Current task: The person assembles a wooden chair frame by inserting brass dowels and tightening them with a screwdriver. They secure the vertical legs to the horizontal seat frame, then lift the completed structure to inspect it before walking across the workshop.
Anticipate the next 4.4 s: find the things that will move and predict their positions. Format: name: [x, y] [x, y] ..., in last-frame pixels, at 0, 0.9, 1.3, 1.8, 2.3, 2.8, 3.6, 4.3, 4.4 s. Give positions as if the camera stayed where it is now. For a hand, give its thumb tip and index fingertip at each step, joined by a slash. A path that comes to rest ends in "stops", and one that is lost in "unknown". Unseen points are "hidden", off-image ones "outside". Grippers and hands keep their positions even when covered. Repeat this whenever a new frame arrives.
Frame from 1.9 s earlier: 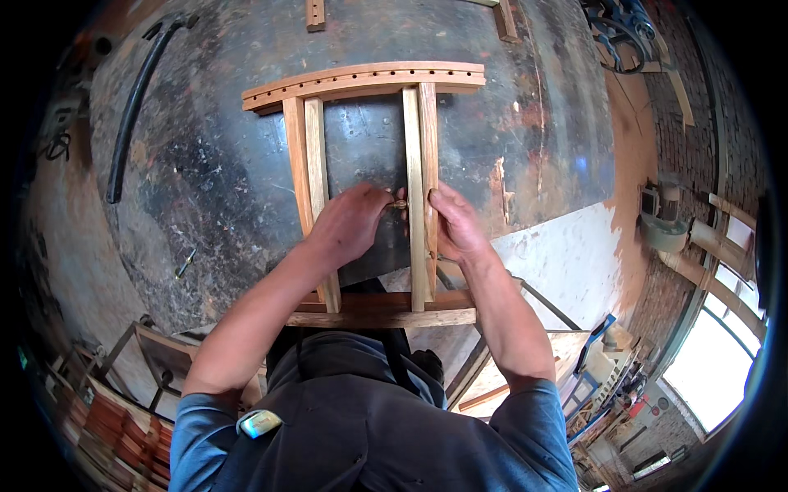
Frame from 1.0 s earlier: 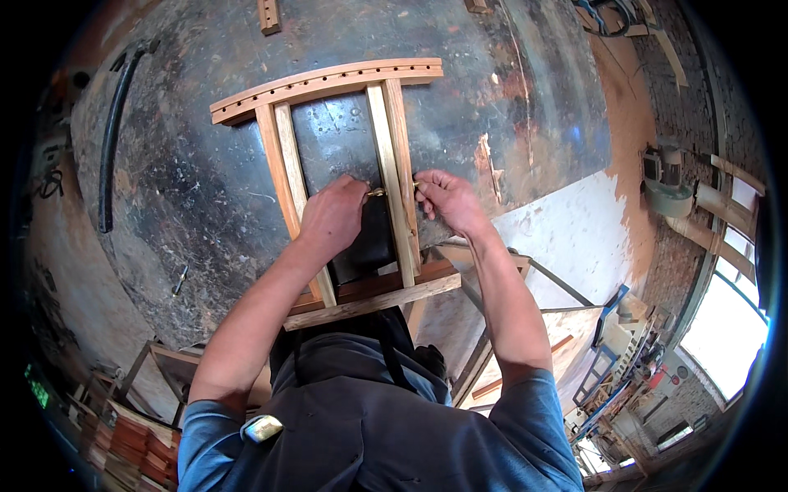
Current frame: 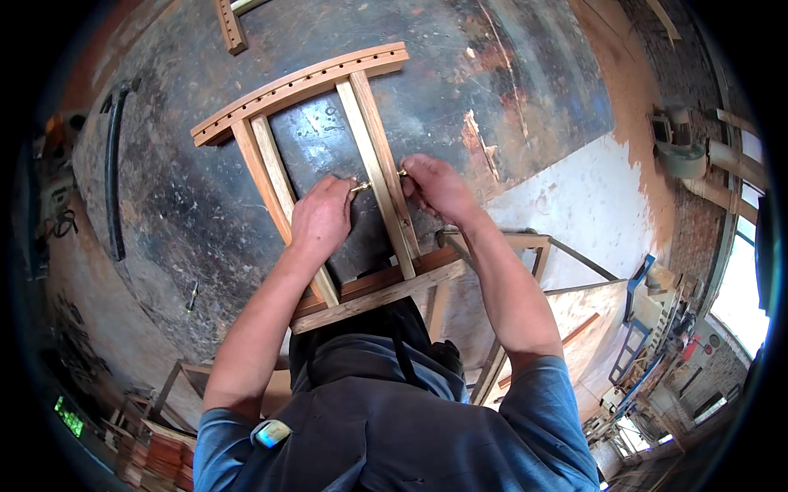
brass spindle rod: [358, 187] [358, 187] [358, 187] [358, 187] [358, 186] [361, 188] [329, 203] stops
steel bolt with brass cap: [193, 298] [193, 298] [193, 298] [193, 298] [193, 298] [193, 298] [193, 298] [198, 284] [199, 282]
left hand: [348, 193]/[351, 186] [351, 192]/[351, 186] [350, 194]/[352, 185] [350, 194]/[351, 187] [350, 194]/[352, 186] [351, 196]/[355, 184] [195, 317]/[188, 311] [207, 294]/[194, 283] [209, 290]/[197, 280]
right hand: [407, 164]/[404, 181] [405, 160]/[406, 184] [404, 163]/[404, 182] [404, 166]/[404, 183] [403, 170]/[404, 186] [407, 169]/[405, 181] [375, 223]/[372, 224] [308, 282]/[313, 277] [310, 284]/[317, 279]

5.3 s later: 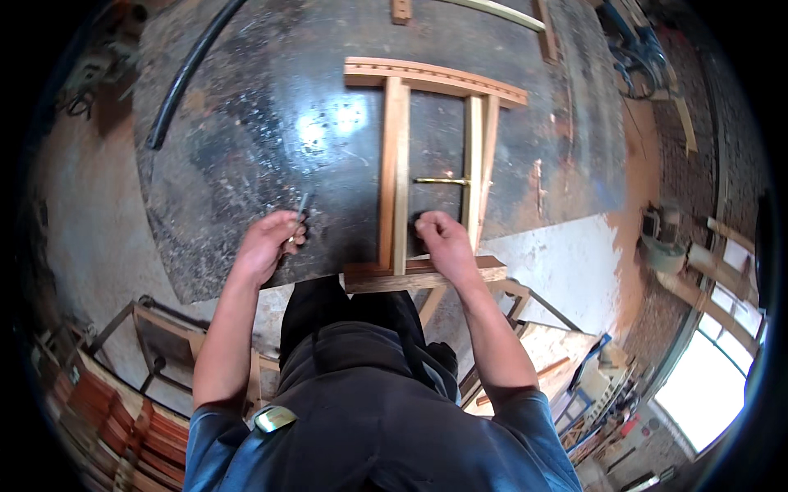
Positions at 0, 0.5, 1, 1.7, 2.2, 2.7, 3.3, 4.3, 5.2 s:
wooden chair frame: [436, 175] [436, 172] [442, 170] [516, 201] [437, 172] stops
steel bolt with brass cap: [299, 219] [341, 241] [322, 238] [329, 238] [338, 222] [372, 230] [383, 229] [390, 228] [400, 221]
left hand: [294, 223]/[300, 219] [334, 252]/[342, 245] [310, 237]/[329, 235] [322, 262]/[333, 241] [331, 240]/[336, 218] [355, 248]/[354, 218] [357, 238]/[358, 242] [358, 231]/[361, 231] [372, 235]/[368, 234]
right hand: [420, 223]/[421, 225] [387, 217]/[396, 214] [403, 213]/[405, 205] [496, 240]/[487, 231] [391, 211]/[406, 201] [363, 243]/[356, 238] [378, 230]/[372, 232] [374, 246]/[370, 250] [381, 244]/[373, 239]

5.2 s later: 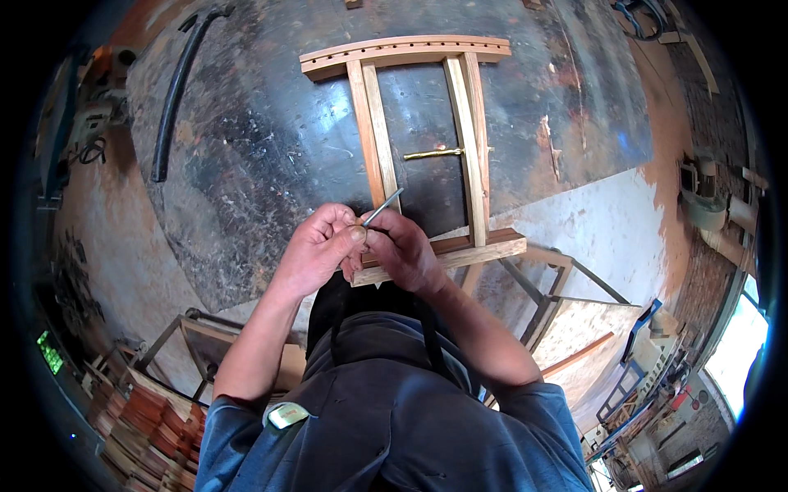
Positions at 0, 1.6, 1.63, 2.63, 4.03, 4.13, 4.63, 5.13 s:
steel bolt with brass cap: [380, 209] [352, 178] [354, 177] [352, 170] stops
left hand: [356, 228]/[353, 227] [335, 187]/[336, 183] [336, 187]/[338, 183] [342, 171]/[342, 172] [342, 168]/[350, 165] [341, 169]/[350, 166] [342, 170]/[347, 178] [343, 172]/[345, 179]
right hand: [368, 235]/[360, 231] [419, 180]/[412, 188] [416, 181]/[409, 188] [390, 194]/[397, 199] [415, 172]/[409, 174] [411, 171]/[407, 173] [404, 167]/[404, 170] [401, 169]/[399, 169]

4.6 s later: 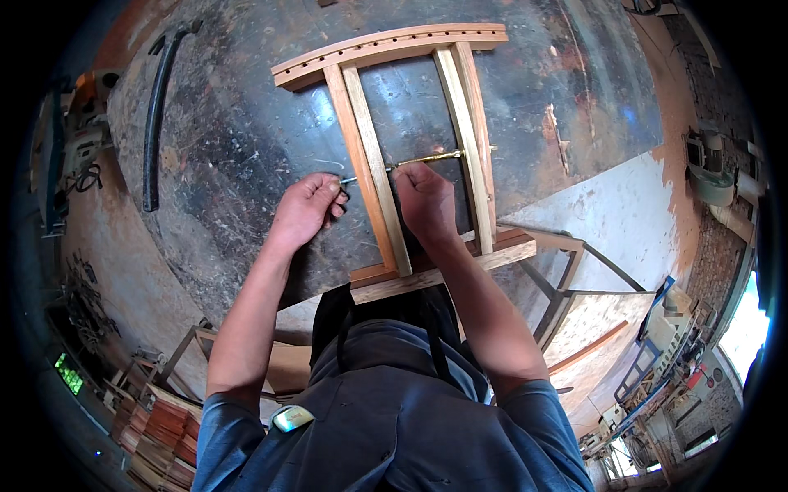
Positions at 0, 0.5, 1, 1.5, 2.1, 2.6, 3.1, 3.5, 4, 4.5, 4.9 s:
small brass collar nut: hidden hidden hidden [412, 187] [405, 179] [399, 172] [396, 170] [393, 169] stops
right hand: [401, 173]/[401, 177] [398, 176]/[395, 176] [401, 189]/[395, 183] [419, 178]/[412, 178] [404, 179]/[403, 176] [406, 173]/[400, 180] [400, 174]/[400, 188] [397, 171]/[399, 190] stops

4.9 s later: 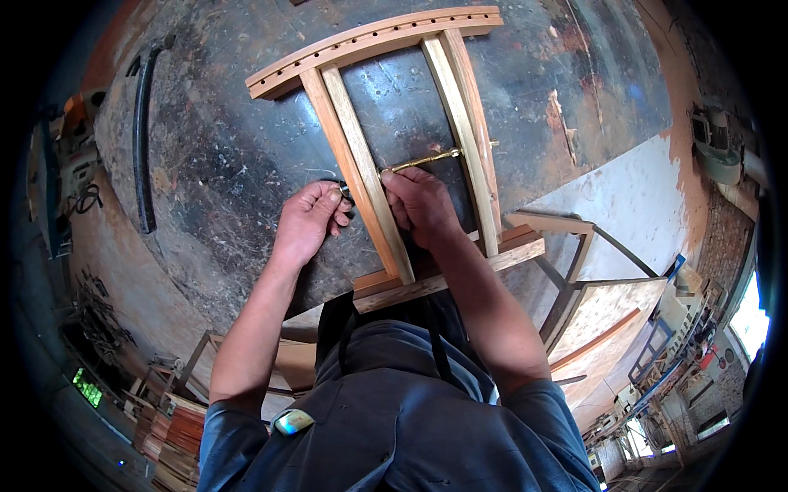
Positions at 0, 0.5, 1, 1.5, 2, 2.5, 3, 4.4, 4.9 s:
right hand: [387, 175]/[394, 192] [405, 162]/[398, 172] [408, 160]/[395, 176] [404, 165]/[393, 168] [405, 160]/[396, 182] stops

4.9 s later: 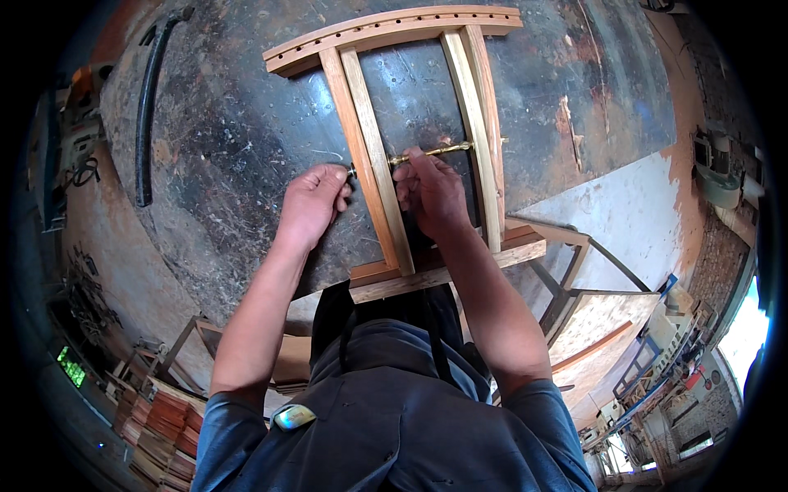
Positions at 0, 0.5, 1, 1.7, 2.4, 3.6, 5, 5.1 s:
right hand: [415, 149]/[407, 171] [415, 151]/[404, 173] [416, 149]/[406, 171] [416, 149]/[406, 171] [415, 151]/[405, 157] [414, 151]/[403, 173] [397, 154]/[386, 173] [398, 154]/[388, 173]

